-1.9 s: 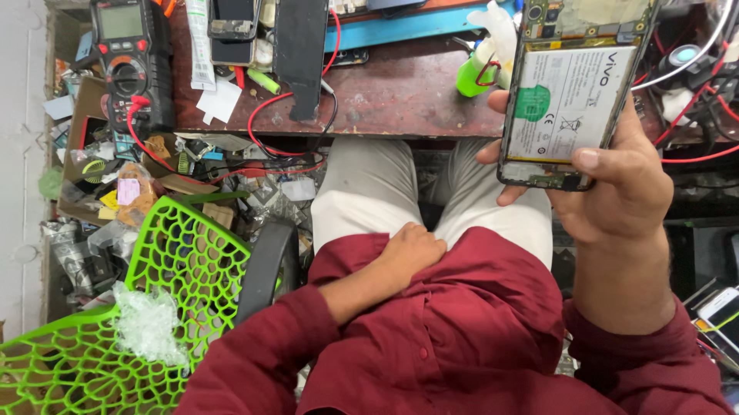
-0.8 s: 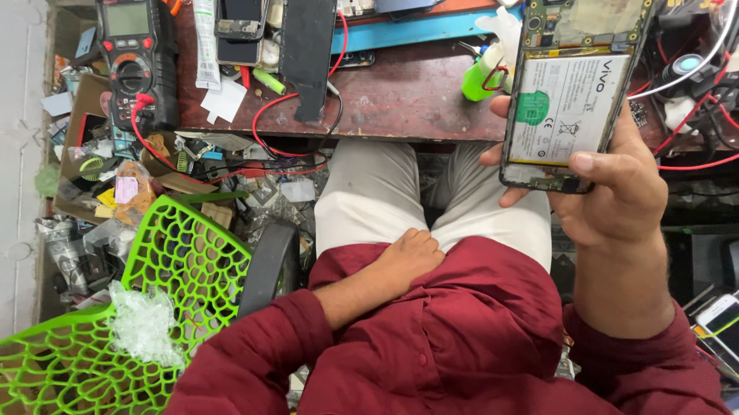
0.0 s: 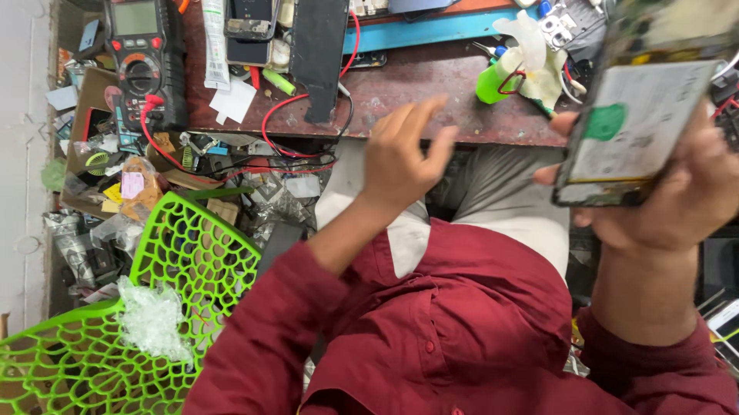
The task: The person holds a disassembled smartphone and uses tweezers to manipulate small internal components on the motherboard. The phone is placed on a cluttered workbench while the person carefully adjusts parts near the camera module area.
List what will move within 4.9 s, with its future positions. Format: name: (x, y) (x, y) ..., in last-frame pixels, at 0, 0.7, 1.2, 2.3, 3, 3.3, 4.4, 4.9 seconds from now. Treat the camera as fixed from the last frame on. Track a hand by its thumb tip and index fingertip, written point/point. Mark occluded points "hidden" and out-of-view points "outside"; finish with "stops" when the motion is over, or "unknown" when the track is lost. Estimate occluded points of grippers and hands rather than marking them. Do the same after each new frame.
disassembled Vivo smartphone: (642, 92) (727, 146) (553, 129) (443, 184) (438, 159) (418, 152) (442, 187) (445, 190)
small bottle with green cap: (501, 76) (522, 61) hidden (515, 58) stops
left hand: (451, 132)/(441, 103) (540, 77)/(517, 37) (503, 89)/(498, 38) (438, 230)/(467, 180) (445, 149)/(436, 122) (425, 153)/(416, 116) (446, 190)/(437, 132) (429, 159)/(433, 171)
right hand: (715, 141)/(632, 92) outside/(726, 121) (579, 179)/(551, 106) (441, 243)/(465, 159) (433, 203)/(458, 133) (486, 152)/(474, 132) (466, 171)/(467, 130) (466, 183)/(473, 137)

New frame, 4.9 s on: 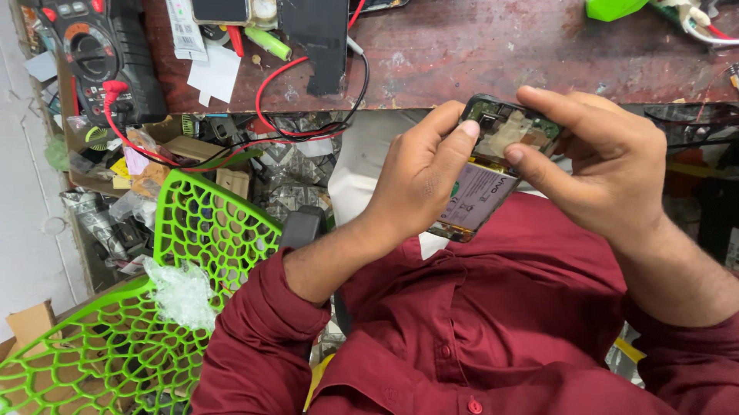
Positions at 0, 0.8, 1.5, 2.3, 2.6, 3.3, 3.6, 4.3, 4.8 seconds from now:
disassembled Vivo smartphone: (487, 165) (520, 178) (513, 180) (510, 182) (519, 175) (535, 245) (519, 239) (509, 239) (505, 239)
left hand: (468, 128)/(472, 139) (493, 180)/(493, 159) (501, 195)/(482, 169) (499, 182)/(490, 169) (494, 176)/(491, 156) (496, 263)/(499, 199) (490, 270)/(499, 209) (486, 266)/(487, 216) (476, 240)/(471, 197)
right hand: (515, 154)/(527, 94) (521, 180)/(553, 142) (527, 170)/(546, 167) (552, 156)/(566, 157) (641, 165)/(639, 165) (531, 266)/(539, 221) (530, 264)/(538, 226) (520, 256)/(525, 219) (511, 250)/(514, 214)

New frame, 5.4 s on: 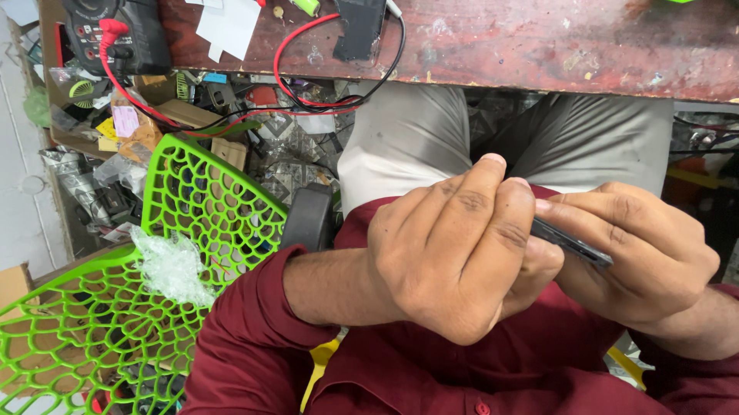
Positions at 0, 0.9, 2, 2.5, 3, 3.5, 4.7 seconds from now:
disassembled Vivo smartphone: (545, 233) (551, 223) (554, 223) (543, 217) (532, 210) (535, 206) (499, 114)
left hand: (508, 215)/(512, 168) (509, 205)/(524, 154) (505, 197)/(503, 162) (479, 182)/(484, 156) (476, 193)/(479, 163) (489, 205)/(492, 166) (493, 187)/(474, 51)
right hand: (533, 224)/(544, 194) (537, 209)/(546, 187) (551, 229)/(558, 203) (535, 220)/(540, 188) (528, 220)/(539, 202) (537, 224)/(540, 197) (513, 119)/(504, 109)

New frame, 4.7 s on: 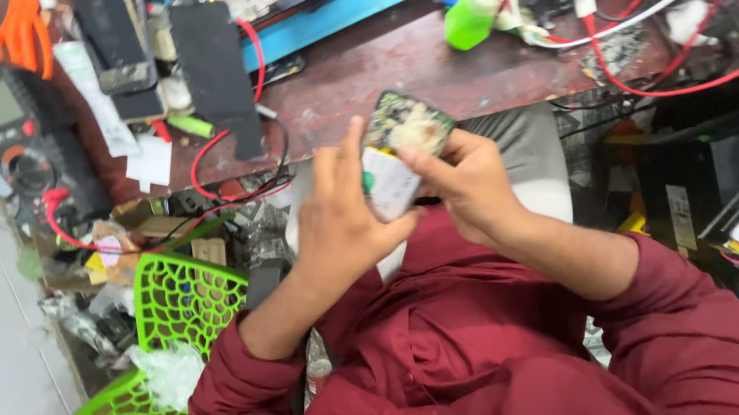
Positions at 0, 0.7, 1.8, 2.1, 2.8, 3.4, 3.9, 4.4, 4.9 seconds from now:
disassembled Vivo smartphone: (398, 156) (388, 97) (375, 103) (373, 103) (362, 109) stops
left hand: (417, 215)/(353, 118) (376, 140)/(380, 56) (379, 154)/(387, 78) (386, 151)/(382, 68) (451, 134)/(411, 71) (456, 130)/(413, 75) (455, 136)/(412, 77) (456, 133)/(411, 77) (455, 129)/(411, 75)
right hand: (414, 154)/(407, 148) (618, 62)/(628, 27) unknown

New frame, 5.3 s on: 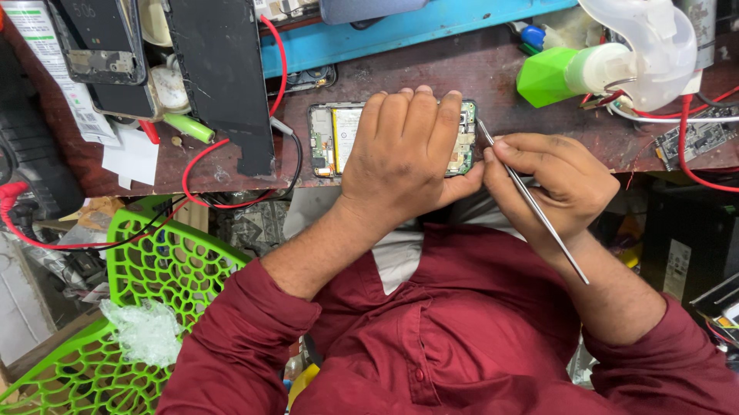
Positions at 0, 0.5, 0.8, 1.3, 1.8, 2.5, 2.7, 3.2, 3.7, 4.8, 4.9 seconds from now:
curved metal tweezers: (532, 202) (542, 185) (551, 182) (575, 183) (561, 187) (548, 193) (574, 188) (575, 182) (581, 183) (574, 180) (572, 180)
right hand: (491, 150)/(499, 141) (497, 143)/(509, 125) (511, 144)/(523, 122) (513, 135)/(518, 121) (505, 141)/(510, 127) (503, 140)/(510, 127) (510, 135)/(515, 124) (514, 128)/(516, 121) (520, 125)/(521, 118) (514, 127)/(519, 119) (514, 127)/(518, 118)

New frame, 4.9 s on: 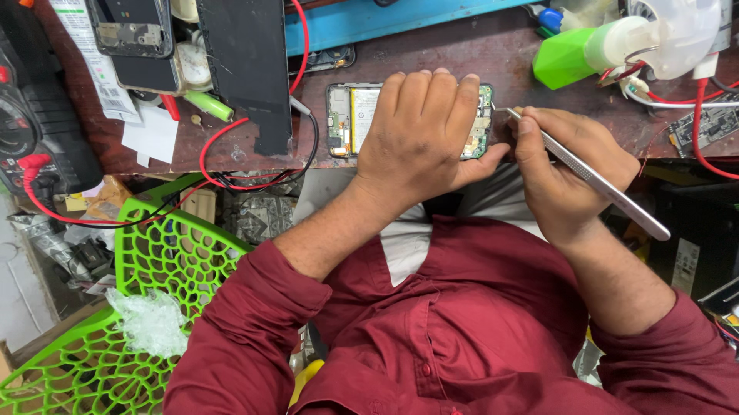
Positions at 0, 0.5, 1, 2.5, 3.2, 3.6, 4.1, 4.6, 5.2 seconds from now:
curved metal tweezers: (583, 169) (583, 158) (590, 178) (516, 192) (523, 188) (525, 191) (524, 189) (525, 187) (551, 181)
left hand: (499, 149)/(469, 75) (499, 149)/(468, 76) (497, 150)/(466, 76) (480, 118)/(464, 85) (481, 121)/(465, 83) (482, 123)/(466, 83) (482, 122)/(466, 83) (484, 119)/(467, 83) (477, 119)/(467, 81)
right hand: (526, 116)/(530, 107) (532, 120)/(553, 106) (528, 136)/(547, 129) (486, 148)/(500, 143) (490, 145)/(505, 143) (492, 147)/(504, 144) (494, 144)/(504, 144) (496, 142)/(508, 143) (510, 141)/(523, 136)

